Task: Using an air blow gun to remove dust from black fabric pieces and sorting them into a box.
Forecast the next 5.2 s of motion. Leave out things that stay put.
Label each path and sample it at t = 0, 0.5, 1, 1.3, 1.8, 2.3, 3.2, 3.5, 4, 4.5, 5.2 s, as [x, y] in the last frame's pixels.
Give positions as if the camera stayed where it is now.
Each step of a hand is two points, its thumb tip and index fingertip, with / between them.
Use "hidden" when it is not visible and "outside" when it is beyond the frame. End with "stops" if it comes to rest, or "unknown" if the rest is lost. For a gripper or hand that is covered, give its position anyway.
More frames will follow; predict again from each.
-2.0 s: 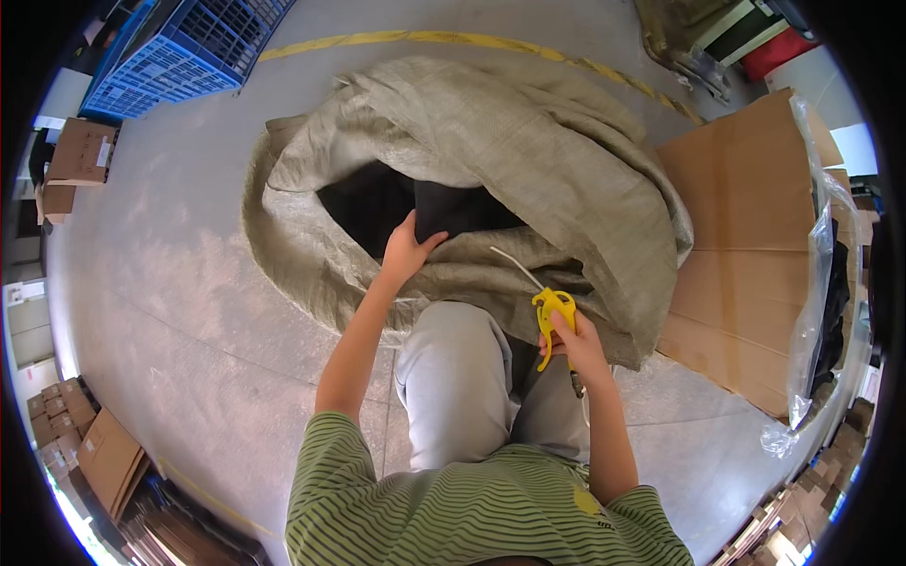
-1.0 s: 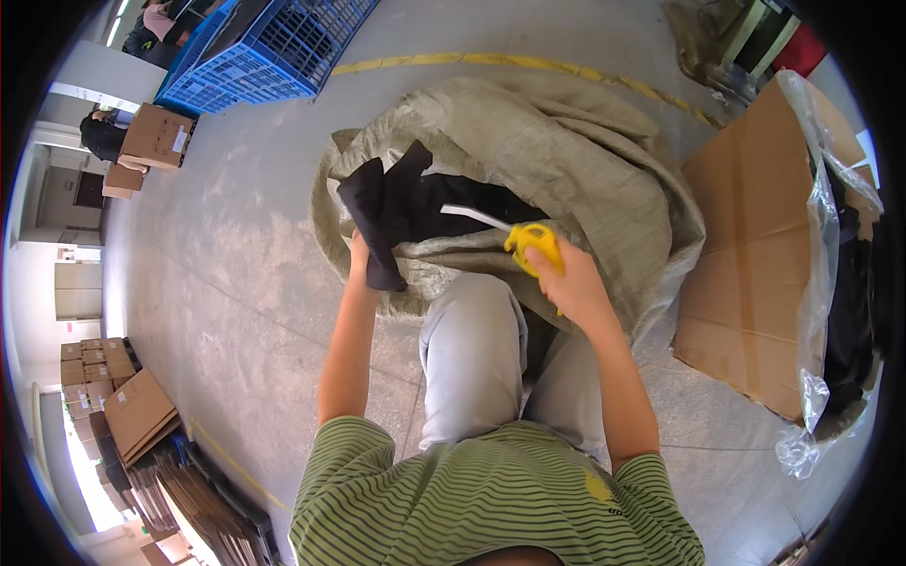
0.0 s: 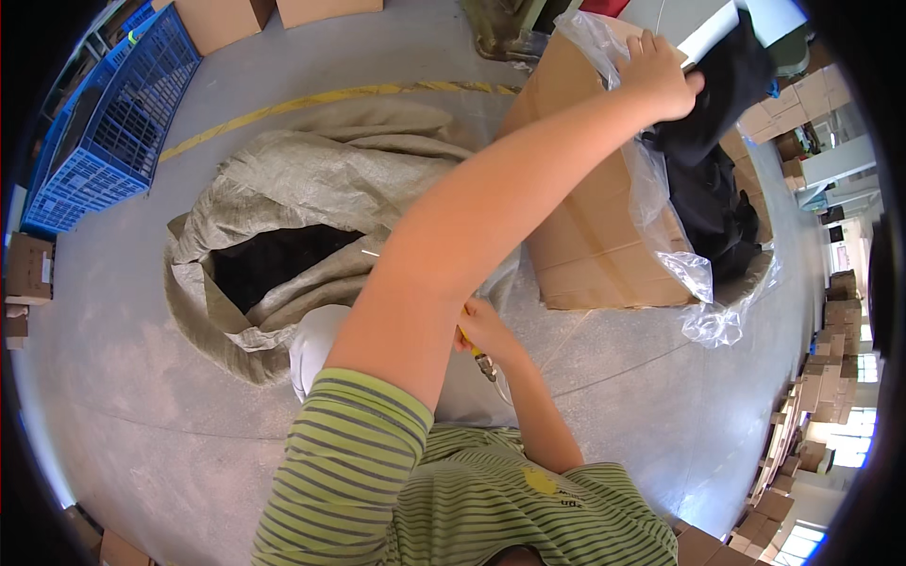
yellow air blow gun: [469, 342] [431, 343] [403, 337] [407, 320] [391, 272] [344, 298] [349, 301] [343, 300] [313, 258] [369, 278] [507, 340]
black fabric pieces: hidden hidden [328, 240] [323, 248] [275, 238] [257, 286] [228, 291] [226, 298] [219, 294] [266, 295] hidden
left hand: [692, 67]/[659, 37] [287, 261]/[294, 264] [299, 242]/[321, 239] [307, 255]/[312, 258] [284, 270]/[262, 260] [259, 312]/[253, 308] [210, 302]/[214, 287] [210, 300]/[220, 282] [195, 303]/[210, 287] [263, 261]/[249, 272] [609, 127]/[610, 126]
right hand: [443, 302]/[441, 315] [433, 338]/[424, 358] [404, 332]/[395, 347] [419, 307]/[397, 327] [383, 266]/[388, 278] [333, 299]/[340, 310] [340, 303]/[353, 317] [335, 318]/[344, 331] [302, 277]/[319, 287] [359, 280]/[375, 300] [513, 332]/[491, 357]

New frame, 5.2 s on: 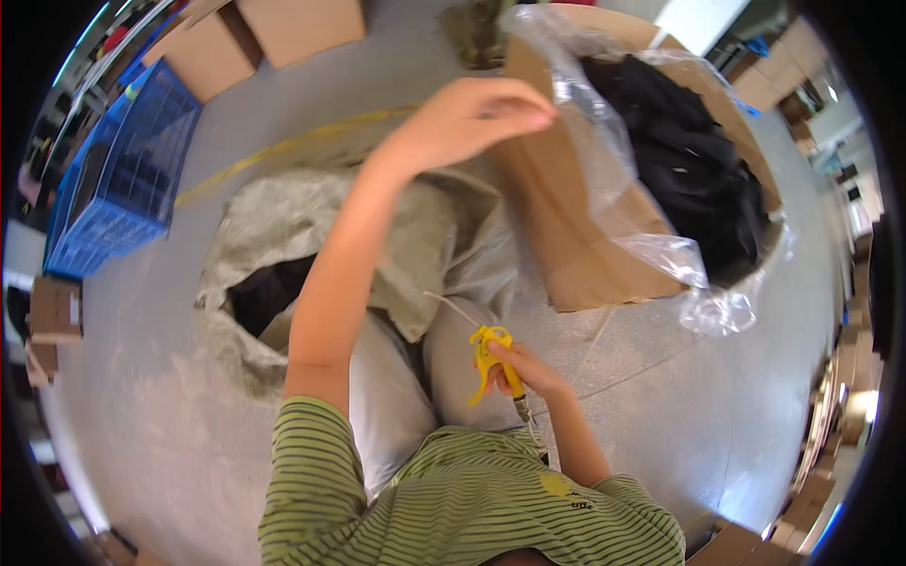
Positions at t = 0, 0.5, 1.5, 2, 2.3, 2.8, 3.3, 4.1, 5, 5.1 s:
yellow air blow gun: [493, 350] [451, 362] [379, 312] [387, 280] [425, 315] [444, 329] [413, 344] [373, 316] [341, 332] [349, 293]
black fabric piece: hidden [296, 289] [278, 310] [260, 260] hidden hidden hidden hidden hidden hidden
black fabric piece: hidden hidden hidden hidden hidden [245, 284] [273, 284] [276, 289] [262, 320] [235, 327]
left hand: [539, 119]/[547, 117] [300, 282]/[335, 299] [279, 314]/[274, 311] [242, 250]/[260, 244] outside [255, 260]/[262, 260] [273, 284]/[258, 313] [275, 298]/[268, 295] [243, 332]/[255, 329] [245, 331]/[250, 338]
right hand: [495, 341]/[481, 367] [451, 347]/[442, 373] [373, 308]/[378, 315] [381, 273]/[375, 282] [422, 306]/[409, 323] [447, 313]/[430, 340] [416, 332]/[404, 360] [376, 302]/[378, 323] [336, 333]/[354, 344] [345, 292]/[355, 308]

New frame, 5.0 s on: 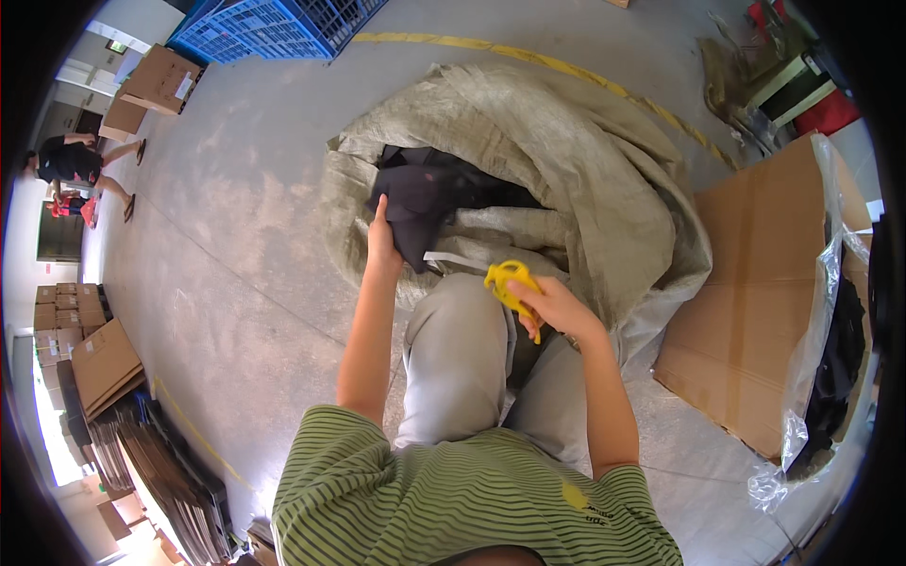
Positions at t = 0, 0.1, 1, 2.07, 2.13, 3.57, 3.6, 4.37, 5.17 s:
yellow air blow gun: [512, 284] [545, 254] [630, 373] [648, 250] [648, 256] [642, 369] [638, 374] hidden [643, 218]
black fabric piece: [415, 208] [383, 197] [812, 165] [679, 155] [677, 161] [738, 195] [775, 205] hidden hidden
left hand: [386, 206]/[401, 211] [390, 208]/[393, 218] [864, 313]/[854, 274] [667, 162]/[656, 143] [666, 168]/[652, 145] [703, 178]/[709, 183] [745, 177]/[747, 179] unknown
right hand: [511, 284]/[514, 303] [546, 252]/[538, 270] [644, 376]/[608, 375] [655, 253]/[646, 267] [655, 257]/[645, 271] [649, 369]/[635, 364] [643, 380]/[630, 373] [643, 337]/[622, 333] [624, 244]/[660, 213]

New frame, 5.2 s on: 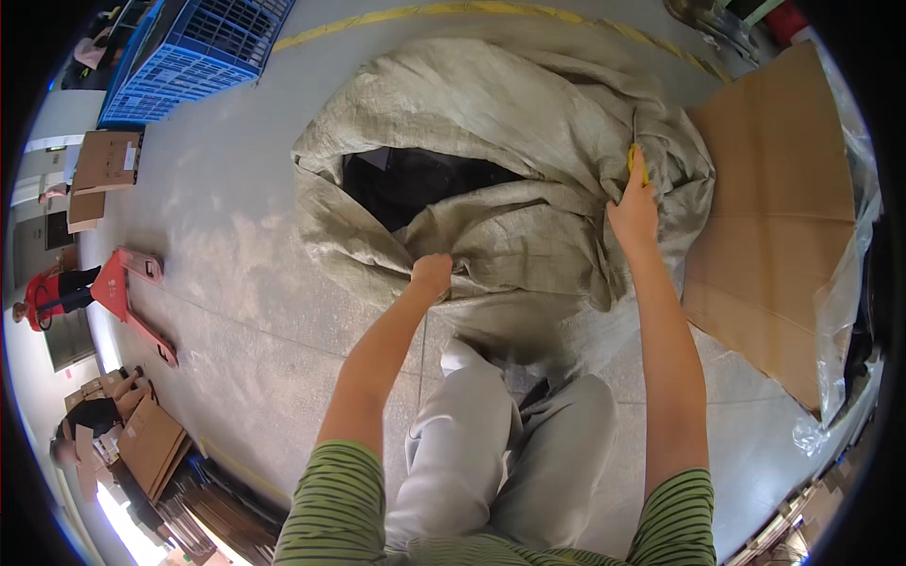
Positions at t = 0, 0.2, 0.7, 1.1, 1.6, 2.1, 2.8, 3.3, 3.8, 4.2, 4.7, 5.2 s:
yellow air blow gun: [637, 164] [661, 245] hidden hidden hidden [508, 57] [581, 16] outside outside [659, 73] [568, 38] [564, 61]
large grey-green woven sack: [503, 184] [495, 200] [220, 305] hidden [493, 52] [482, 162] [486, 89] [439, 35] [485, 73] stops
black fabric piece: hidden hidden hidden hidden hidden hidden hidden hidden hidden [459, 60] [359, 157] [243, 210]
left hand: [458, 286]/[446, 258] [422, 312]/[422, 307] unknown
right hand: [622, 197]/[655, 156] [649, 274]/[667, 235] unknown

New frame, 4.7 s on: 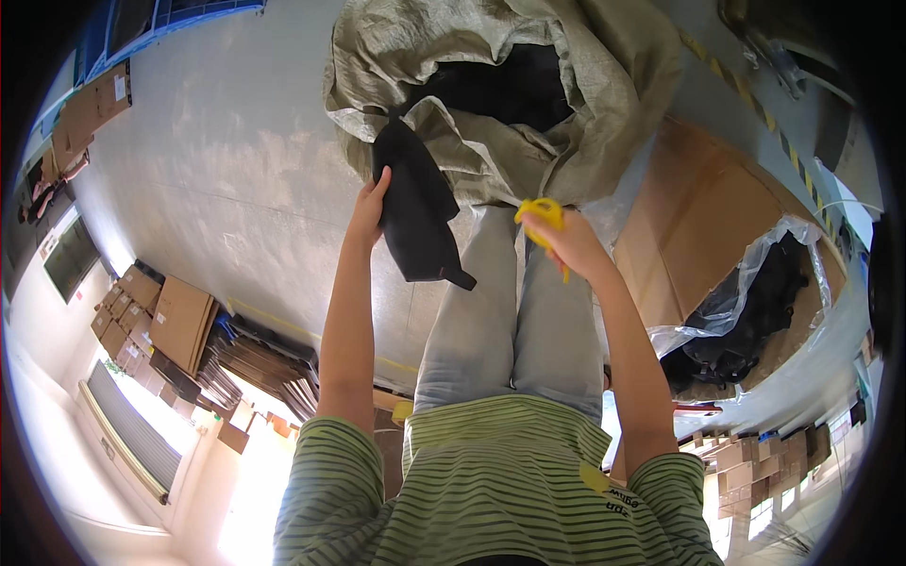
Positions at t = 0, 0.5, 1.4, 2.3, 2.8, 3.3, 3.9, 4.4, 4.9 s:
yellow air blow gun: [542, 219] [532, 234] [554, 267] [543, 220] [569, 214] [568, 188] [558, 184] [562, 205] [579, 185]
black fabric piece: [418, 205] [354, 242] [789, 273] hidden hidden hidden hidden hidden hidden
black fabric pieces: hidden hidden hidden hidden hidden [536, 100] [428, 110] [452, 156] [459, 168]
left hand: [385, 166]/[397, 168] [383, 217]/[394, 214] [636, 145]/[638, 145] [499, 137]/[493, 123] [520, 143]/[525, 121] [532, 134]/[526, 120] [406, 97]/[396, 100] [427, 121]/[416, 122] [417, 121]/[430, 122]
right hand: [536, 208]/[546, 225] [515, 231]/[525, 249] [550, 255]/[541, 272] [544, 212]/[528, 228] [563, 206]/[552, 218] [559, 186]/[557, 190] [545, 186]/[547, 197] [550, 207]/[554, 220] [559, 191]/[561, 206]

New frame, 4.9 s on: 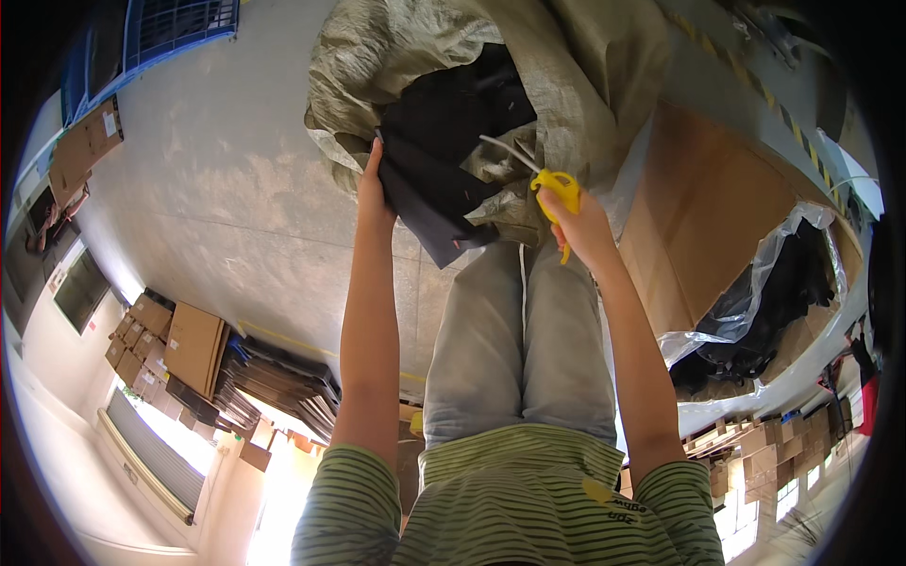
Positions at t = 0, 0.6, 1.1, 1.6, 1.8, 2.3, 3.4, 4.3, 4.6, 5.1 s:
yellow air blow gun: [558, 192] [535, 212] [531, 234] [523, 200] [528, 189] [515, 240] [740, 405] [733, 290] [752, 332] [629, 306]
black fabric pieces: [432, 184] [398, 181] [357, 183] [393, 196] [383, 190] [382, 169] [778, 287] hidden hidden hidden
left hand: [378, 141]/[396, 139] [419, 182]/[400, 167] [386, 174]/[390, 164] [379, 156]/[401, 146] [375, 165]/[398, 147] [324, 174]/[328, 191] [768, 341]/[784, 333] [742, 278]/[757, 268] [770, 321]/[776, 320] [446, 152]/[441, 124]
right hand: [535, 202]/[541, 217] [519, 216]/[528, 227] [515, 242]/[531, 259] [506, 202]/[518, 200] [501, 215]/[520, 215] [500, 248]/[515, 259] [748, 417]/[743, 398] [746, 296]/[729, 282] [762, 337]/[743, 330] [639, 294]/[602, 296]

